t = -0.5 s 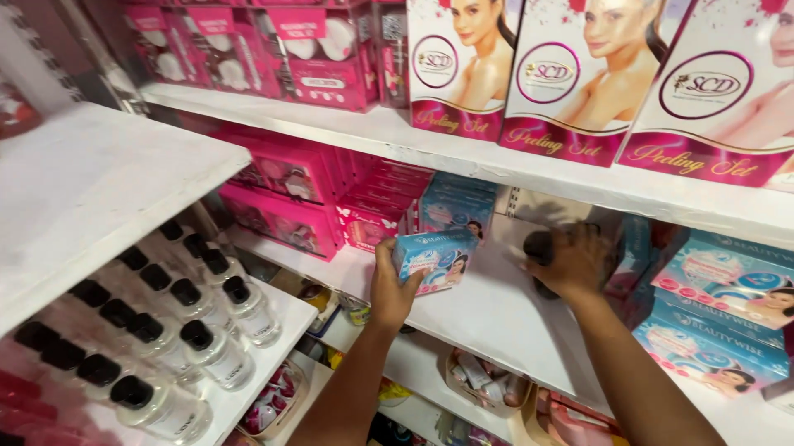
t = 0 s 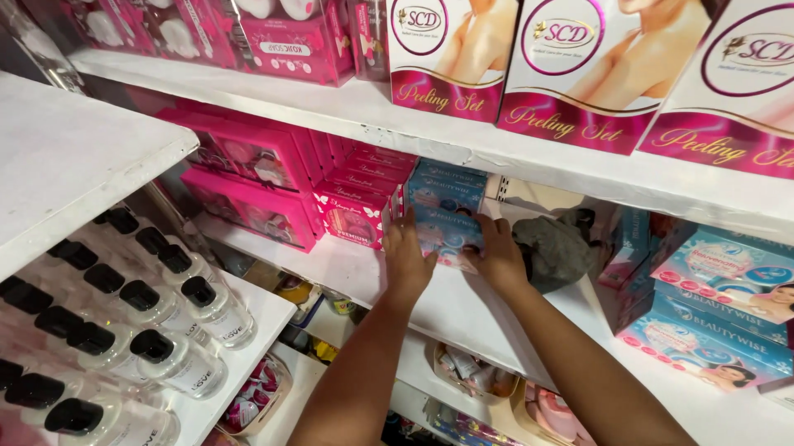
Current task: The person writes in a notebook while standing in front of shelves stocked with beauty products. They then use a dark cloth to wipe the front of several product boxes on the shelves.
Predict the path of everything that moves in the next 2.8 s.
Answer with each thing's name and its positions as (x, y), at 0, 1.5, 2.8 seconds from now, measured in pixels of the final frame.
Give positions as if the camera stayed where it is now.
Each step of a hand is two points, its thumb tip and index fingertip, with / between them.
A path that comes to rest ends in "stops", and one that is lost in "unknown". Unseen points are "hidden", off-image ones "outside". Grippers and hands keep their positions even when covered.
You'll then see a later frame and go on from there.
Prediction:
small blue soap box: (447, 235) (432, 227) (432, 227)
dark gray cloth: (550, 251) (544, 267) outside
left hand: (438, 254)/(407, 206) (442, 278)/(429, 232) (697, 273)/(698, 217)
right hand: (463, 253)/(478, 215) (485, 264)/(524, 204) outside

